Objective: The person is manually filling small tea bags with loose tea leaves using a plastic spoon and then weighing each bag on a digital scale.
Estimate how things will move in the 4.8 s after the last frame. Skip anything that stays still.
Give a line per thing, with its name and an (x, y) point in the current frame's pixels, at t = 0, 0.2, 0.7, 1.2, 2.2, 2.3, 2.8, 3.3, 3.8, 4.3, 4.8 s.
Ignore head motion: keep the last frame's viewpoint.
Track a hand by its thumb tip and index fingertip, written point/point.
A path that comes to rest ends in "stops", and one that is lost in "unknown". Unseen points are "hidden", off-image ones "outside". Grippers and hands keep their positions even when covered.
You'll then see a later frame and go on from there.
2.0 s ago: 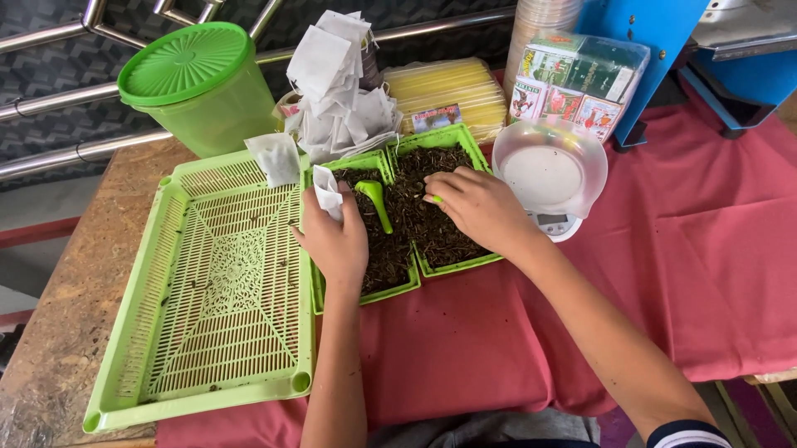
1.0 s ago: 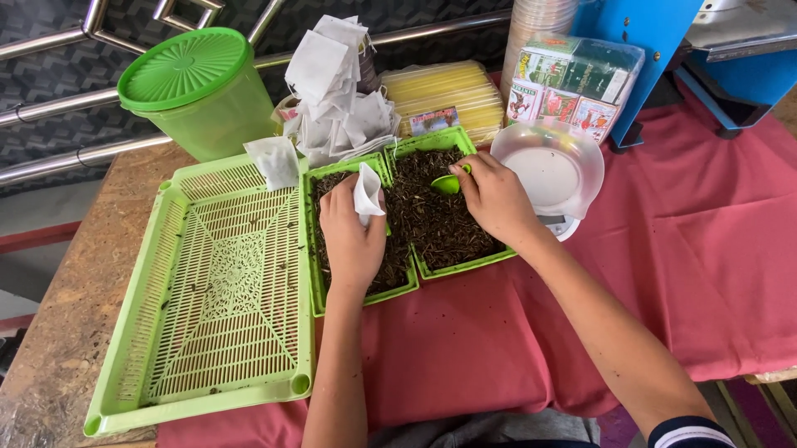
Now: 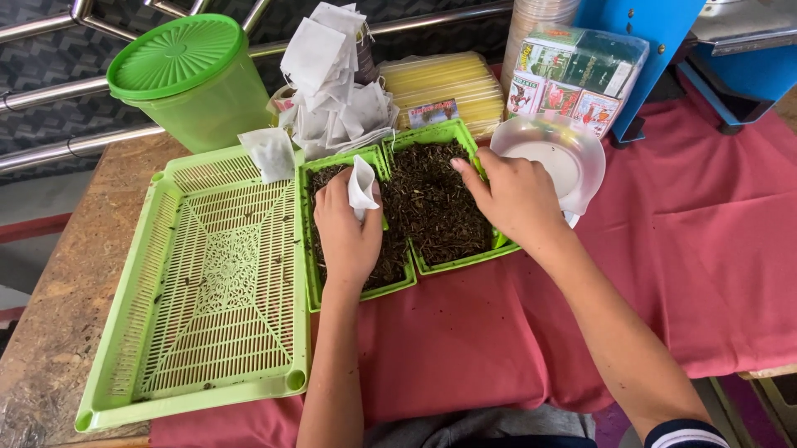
white tea bag: (362, 188) (361, 187) (360, 187) (358, 187) (358, 187) (359, 187) (359, 187) (373, 192) (387, 198) (385, 198) (365, 190)
green plastic spoon: (496, 233) (490, 214) (478, 205) (461, 194) (466, 186) (467, 186) (463, 179) (464, 174) (465, 172) (466, 177) (470, 183)
left hand: (372, 188)/(357, 176) (371, 187)/(357, 176) (369, 188)/(354, 173) (368, 187)/(354, 174) (370, 187)/(353, 174) (369, 187)/(354, 174) (369, 187)/(354, 174) (386, 194)/(367, 178) (406, 208)/(372, 178) (405, 200)/(375, 184) (374, 184)/(368, 171)
right hand: (463, 163)/(485, 182) (474, 155)/(476, 184) (470, 157)/(475, 174) (456, 164)/(462, 175) (473, 164)/(467, 167) (474, 163)/(467, 166) (488, 153)/(476, 155) (486, 151)/(475, 153) (483, 149)/(471, 153) (488, 146)/(476, 152) (486, 159)/(491, 143)

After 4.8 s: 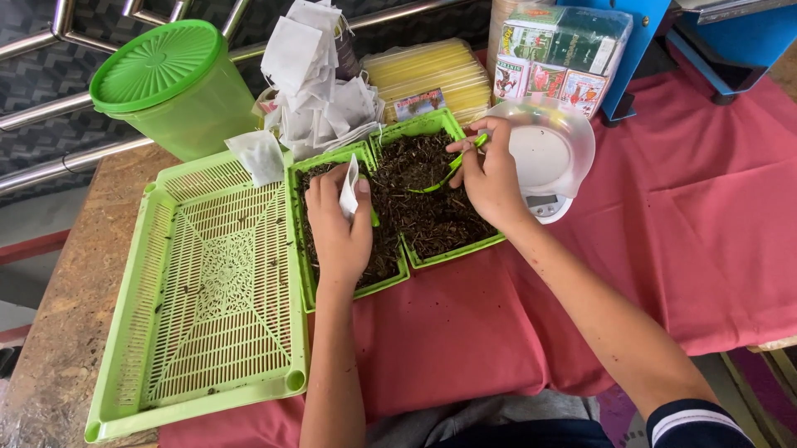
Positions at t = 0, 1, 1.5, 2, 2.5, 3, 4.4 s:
white tea bag: (350, 188) (363, 200) (402, 200) (407, 189) (423, 168) (401, 192) (384, 187)
green plastic spoon: (447, 174) (465, 177) (480, 180) stops
left hand: (358, 181)/(352, 168) (382, 187)/(369, 196) (375, 192)/(389, 200) (399, 197)/(402, 186) (358, 184)/(366, 178) (378, 187)/(382, 184) (362, 184)/(371, 177)
right hand: (472, 147)/(476, 131) (418, 181)/(421, 167) (414, 180)/(407, 174) (412, 183)/(409, 173) (444, 156)/(439, 151) (428, 169)/(419, 165) (453, 144)/(456, 142)

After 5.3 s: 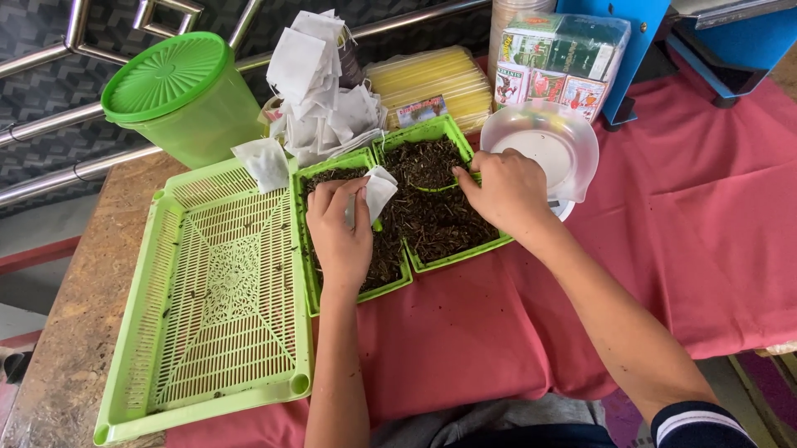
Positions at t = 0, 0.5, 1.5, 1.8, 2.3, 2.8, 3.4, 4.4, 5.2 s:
white tea bag: (377, 192) (383, 196) (393, 204) (397, 200) (390, 204) (381, 211) (381, 220) (397, 214) (366, 202)
green plastic spoon: (451, 185) (446, 187) (438, 195) (438, 192) (427, 198) (411, 194) (411, 197) (417, 186) (395, 197)
left hand: (356, 191)/(367, 183) (363, 194)/(375, 185) (417, 220)/(402, 180) (402, 221)/(403, 181) (392, 218)/(399, 179) (386, 217)/(385, 178) (387, 218)/(380, 178) (395, 217)/(394, 187) (380, 203)/(371, 187)
right hand: (459, 175)/(479, 180) (451, 175)/(469, 182) (440, 184)/(456, 198) (443, 179)/(460, 198) (431, 184)/(428, 179) (427, 179)/(415, 176) (414, 192)/(403, 188) (417, 195)/(401, 185) (414, 196)/(404, 193)

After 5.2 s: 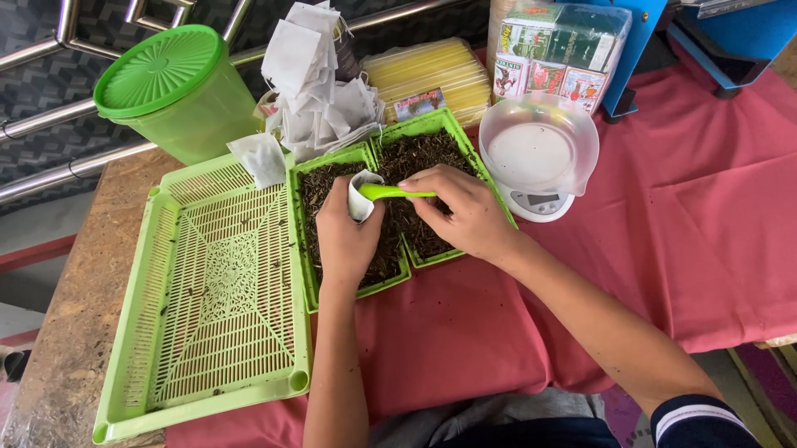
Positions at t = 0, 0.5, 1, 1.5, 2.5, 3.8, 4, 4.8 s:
white tea bag: (362, 197) (352, 197) (363, 194) (361, 195) (365, 196) (388, 209) (379, 206) (360, 200)
green plastic spoon: (387, 192) (396, 150) (443, 137) (445, 162) (437, 163) (404, 191) (394, 187) (427, 153)
left hand: (377, 197)/(367, 181) (363, 189)/(361, 182) (371, 197)/(356, 176) (372, 196)/(357, 177) (378, 200)/(357, 168) (400, 219)/(383, 180) (393, 210)/(373, 178) (376, 192)/(355, 178)
right hand: (411, 190)/(400, 187) (433, 163)/(435, 154) (455, 145)/(452, 132) (456, 155)/(454, 160) (468, 140)/(458, 148) (416, 176)/(409, 184) (411, 182)/(399, 184) (459, 142)/(452, 140)

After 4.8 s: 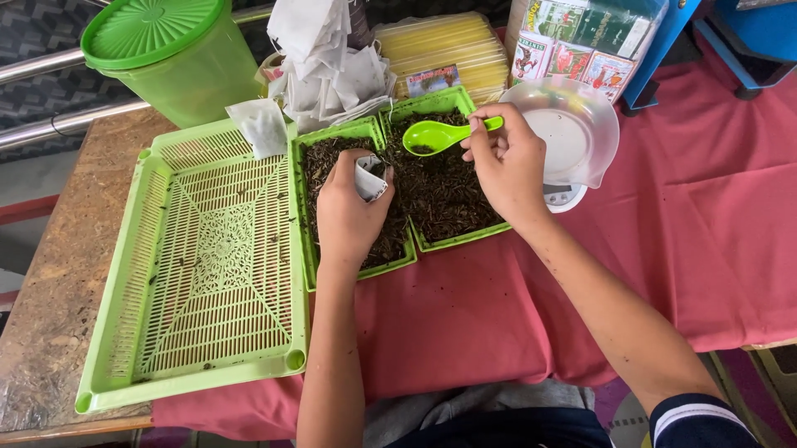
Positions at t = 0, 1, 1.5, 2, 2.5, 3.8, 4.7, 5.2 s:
white tea bag: (370, 179) (380, 194) (408, 155) (415, 151) (411, 137) (406, 165) (401, 163) (439, 138)
left hand: (388, 172)/(366, 156) (344, 162)/(383, 122) (408, 172)/(401, 151) (416, 183)/(406, 172) (412, 175)/(403, 165) (410, 172)/(399, 162) (378, 161)/(380, 170) (306, 159)/(328, 157)
right hand: (479, 124)/(472, 121) (407, 194)/(399, 174) (428, 160)/(430, 154) (436, 150)/(434, 144) (424, 169)/(420, 155) (422, 171)/(416, 161) (411, 184)/(413, 159) (451, 142)/(465, 116)

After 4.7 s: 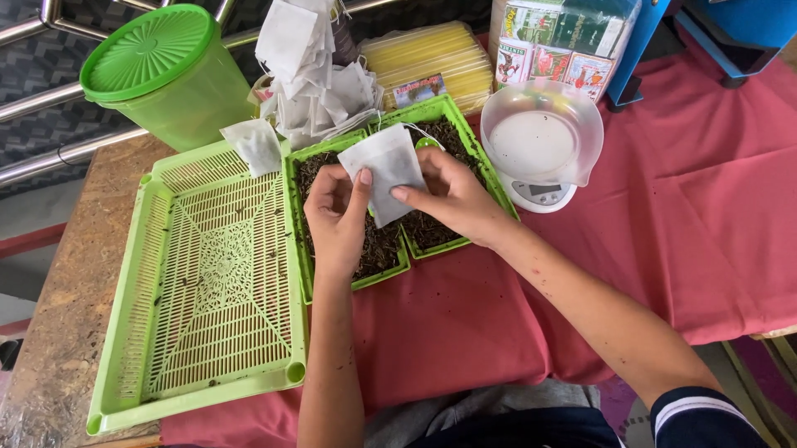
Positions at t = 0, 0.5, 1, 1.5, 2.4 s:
white tea bag: (385, 172) (421, 145) (434, 145) (446, 140) (414, 139)
left hand: (362, 171)/(365, 180) (293, 173)/(314, 171) (299, 172)/(321, 172) (306, 174)/(314, 173) (397, 179)/(393, 164)
right hand: (396, 192)/(397, 167) (432, 148)/(443, 123) (444, 148)/(453, 122) (453, 143)/(468, 122) (413, 163)/(421, 136)

